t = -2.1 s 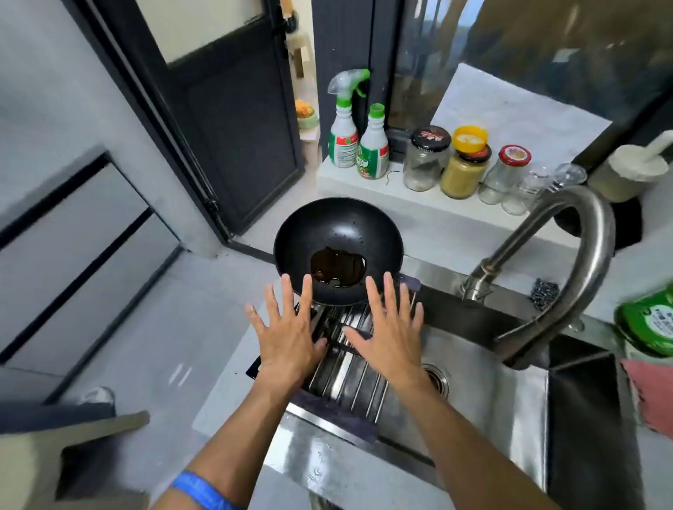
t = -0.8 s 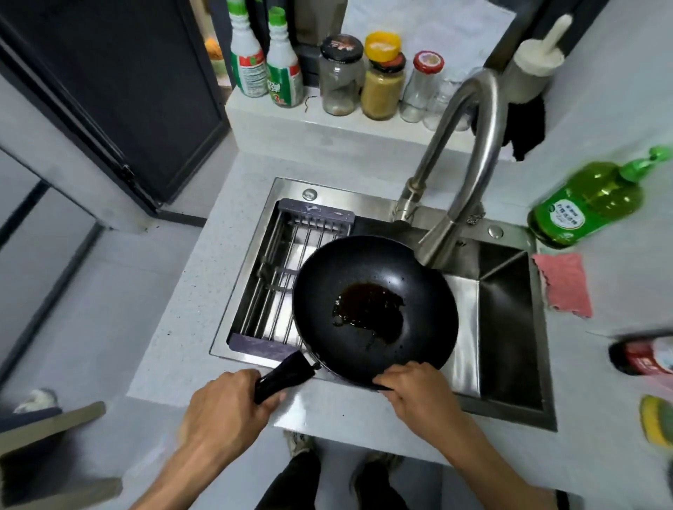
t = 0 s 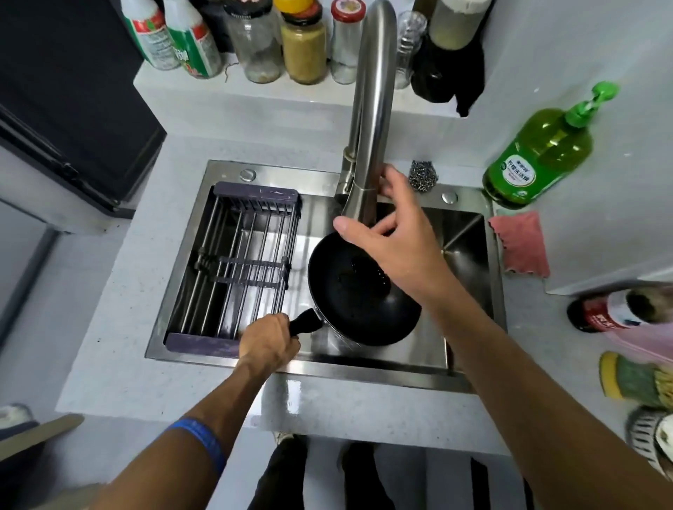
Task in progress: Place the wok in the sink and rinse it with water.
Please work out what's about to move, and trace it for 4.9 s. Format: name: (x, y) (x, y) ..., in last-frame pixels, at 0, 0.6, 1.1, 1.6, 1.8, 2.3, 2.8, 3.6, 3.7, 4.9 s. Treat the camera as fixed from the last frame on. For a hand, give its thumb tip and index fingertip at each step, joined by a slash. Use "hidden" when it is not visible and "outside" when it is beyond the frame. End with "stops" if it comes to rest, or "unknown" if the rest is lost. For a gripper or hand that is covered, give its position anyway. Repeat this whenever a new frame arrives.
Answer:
black wok: (364, 288) (359, 277) (359, 277) (359, 277) (359, 277) (347, 282) stops
steel faucet spray head: (360, 207) (426, 205) (430, 206) (425, 209) (426, 209) (418, 262) (402, 263) (372, 221) (383, 222) (396, 250)
curved steel faucet spout: (380, 19) (421, 20) (421, 22) (419, 23) (421, 18) (416, 26) stops
small steel faucet lever: (342, 191) (342, 191) (345, 175) (332, 189) stops
left hand: (296, 330)/(284, 327) (297, 284)/(295, 261) (356, 172)/(353, 168) (308, 233)/(306, 218) (255, 322)/(256, 310) (242, 339)/(248, 329) (242, 338)/(248, 324) stops
right hand: (335, 217)/(360, 180) (419, 190)/(421, 181) (422, 193)/(421, 181) (418, 196)/(419, 189) (414, 201)/(417, 202) (402, 258)/(413, 274) (381, 262)/(384, 268) (359, 222)/(367, 211) (371, 225)/(376, 213) (382, 250)/(390, 258)

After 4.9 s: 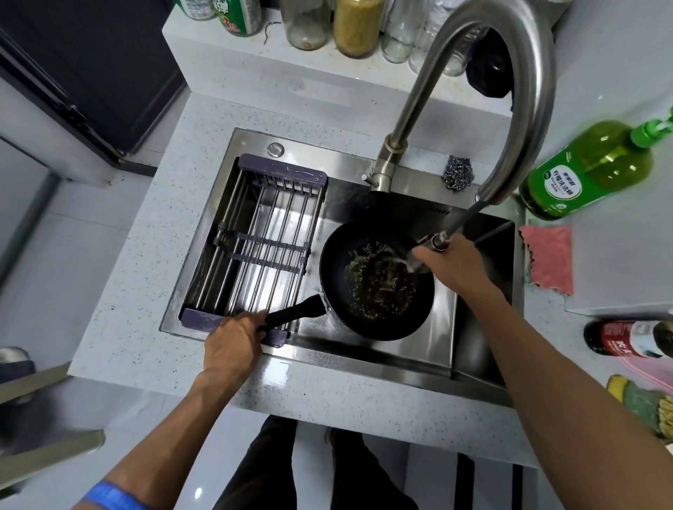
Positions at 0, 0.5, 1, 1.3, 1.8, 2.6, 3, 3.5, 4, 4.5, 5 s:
steel faucet spray head: (427, 252) (427, 241) (411, 244) (391, 251) (410, 216) (428, 281) (410, 280) (402, 232) (413, 225) (428, 239) (432, 249)
right hand: (414, 251)/(419, 260) (418, 246)/(421, 249) (398, 245)/(396, 242) (384, 250)/(382, 241) (394, 218)/(400, 205) (414, 287)/(421, 294) (397, 279)/(398, 285) (396, 231)/(398, 223) (402, 228)/(405, 213) (417, 244)/(420, 239) (421, 255)/(423, 260)

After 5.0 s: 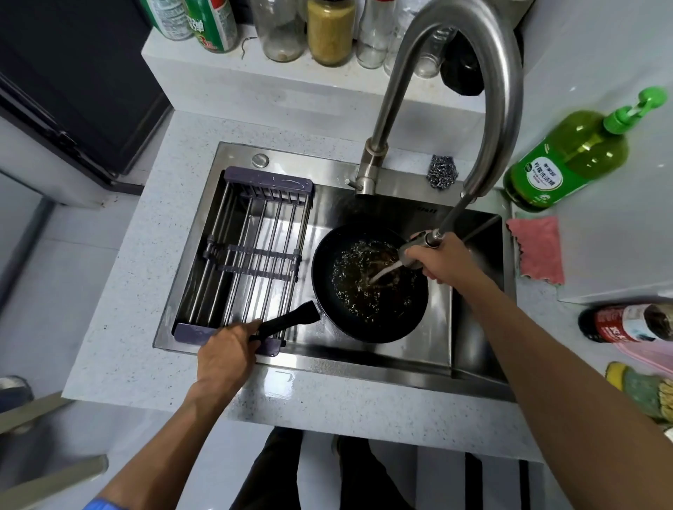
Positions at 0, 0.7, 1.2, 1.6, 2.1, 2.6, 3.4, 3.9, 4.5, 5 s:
steel faucet spray head: (419, 248) (401, 261) (393, 251) (391, 243) (418, 258) (397, 228) (393, 227) (424, 232) (434, 263) (426, 254)
right hand: (408, 254)/(411, 259) (382, 260)/(384, 265) (382, 261)/(385, 264) (379, 252)/(381, 251) (403, 266)/(403, 271) (384, 232)/(387, 223) (381, 228)/(382, 221) (413, 241)/(419, 245) (415, 263)/(429, 276) (411, 255)/(421, 269)

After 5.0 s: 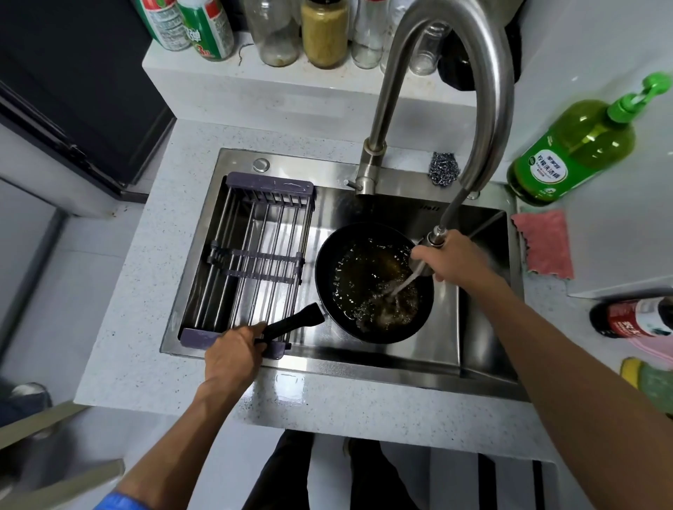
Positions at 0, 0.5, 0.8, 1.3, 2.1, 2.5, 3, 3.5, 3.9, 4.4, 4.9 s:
black wok: (374, 283) (374, 282) (373, 282) (373, 283) (372, 283) (376, 284) (376, 282) (376, 282) (372, 283) (405, 304) (435, 300)
steel faucet spray head: (427, 252) (424, 255) (420, 259) (431, 263) (395, 246) (427, 215) stops
curved steel faucet spout: (465, 11) (465, 11) (465, 11) (465, 11) (465, 11) (443, 3) (434, 4) stops
left hand: (264, 336)/(262, 321) (265, 335)/(264, 317) (265, 336)/(265, 316) (265, 335)/(265, 319) (264, 335)/(266, 317) (275, 339)/(270, 327) (395, 258)/(413, 269) (396, 250)/(397, 266) (318, 322)/(311, 300) (348, 329)/(332, 321) (376, 351)/(358, 357)
right hand: (411, 253)/(422, 267) (410, 253)/(420, 266) (409, 260)/(417, 273) (412, 264)/(420, 277) (380, 256)/(386, 256) (407, 207)/(431, 227) (424, 261)/(412, 258) (409, 255)/(395, 253) (409, 324)/(410, 326) (456, 303)/(455, 312) (461, 221)/(498, 226)

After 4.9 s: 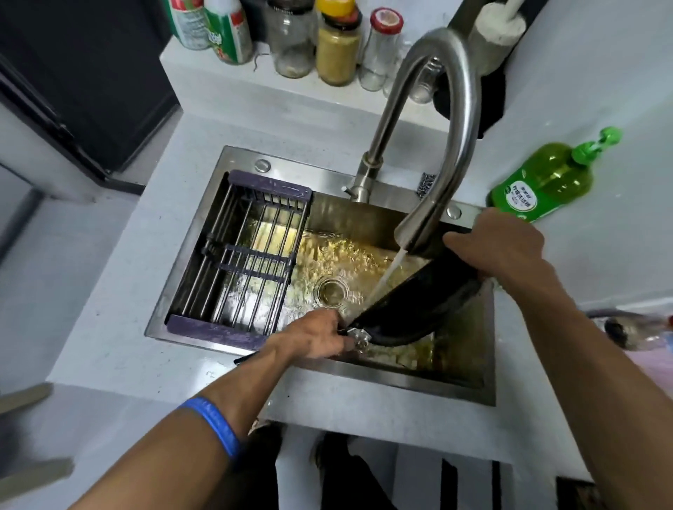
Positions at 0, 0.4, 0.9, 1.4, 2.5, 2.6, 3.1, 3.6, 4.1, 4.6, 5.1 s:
black wok: (419, 300) (391, 280) (391, 298) (389, 308) (392, 306) (391, 304) (386, 303) (383, 299) (382, 296) (376, 303) (370, 299)
steel faucet spray head: (421, 226) (421, 226) (416, 229) (436, 215) (412, 226) (414, 225) (391, 227) (391, 247) (401, 247) (392, 230) (437, 230)
curved steel faucet spout: (450, 45) (450, 45) (450, 53) (466, 55) (440, 52) (442, 51) (446, 52) (442, 53) (445, 57) (442, 59) (450, 58)
left hand: (361, 344)/(344, 350) (334, 351)/(322, 344) (317, 336)/(310, 326) (307, 338)/(304, 325) (308, 339)/(308, 325) (307, 338)/(307, 325) (304, 332)/(302, 320) (304, 330)/(302, 318) (299, 325)/(300, 314) (296, 333)/(295, 323) (289, 332)/(288, 320)
right hand: (447, 233)/(478, 239) (455, 294)/(464, 297) (403, 215)/(417, 229) (423, 219)/(425, 226) (400, 230)/(405, 240) (397, 229)/(400, 237) (381, 223)/(382, 233) (379, 236)/(379, 247) (390, 242)/(393, 251) (386, 227)/(382, 230) (426, 231)/(439, 239)

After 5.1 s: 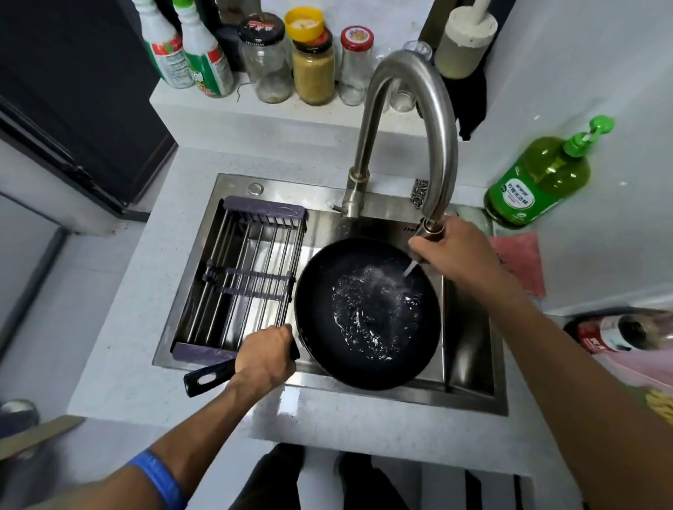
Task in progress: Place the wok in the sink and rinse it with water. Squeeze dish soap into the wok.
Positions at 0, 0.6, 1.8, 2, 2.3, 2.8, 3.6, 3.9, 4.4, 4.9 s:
black wok: (367, 313) (365, 317) (358, 311) (371, 319) (389, 324) (390, 322) (512, 199) (546, 183) (542, 188) (527, 178)
steel faucet spray head: (424, 240) (415, 245) (427, 237) (427, 237) (423, 234) (274, 203) stops
curved steel faucet spout: (416, 68) (419, 62) (429, 64) (429, 64) (424, 61) (337, 52) stops
left hand: (287, 353)/(286, 341) (289, 360)/(285, 348) (299, 358)/(289, 354) (315, 368)/(302, 368) (316, 376)/(308, 372) (318, 376)/(312, 370) (398, 242)/(398, 224) (413, 222)/(421, 204) (419, 221)/(424, 202) (408, 221)/(412, 202)
right hand: (411, 243)/(425, 250) (396, 244)/(410, 256) (339, 277)/(330, 269) (403, 314)/(398, 304) (425, 245)/(435, 196) (331, 245)/(325, 207) (600, 119)/(600, 101) (588, 115)/(577, 136) (591, 122)/(583, 134) (585, 121)/(582, 135)

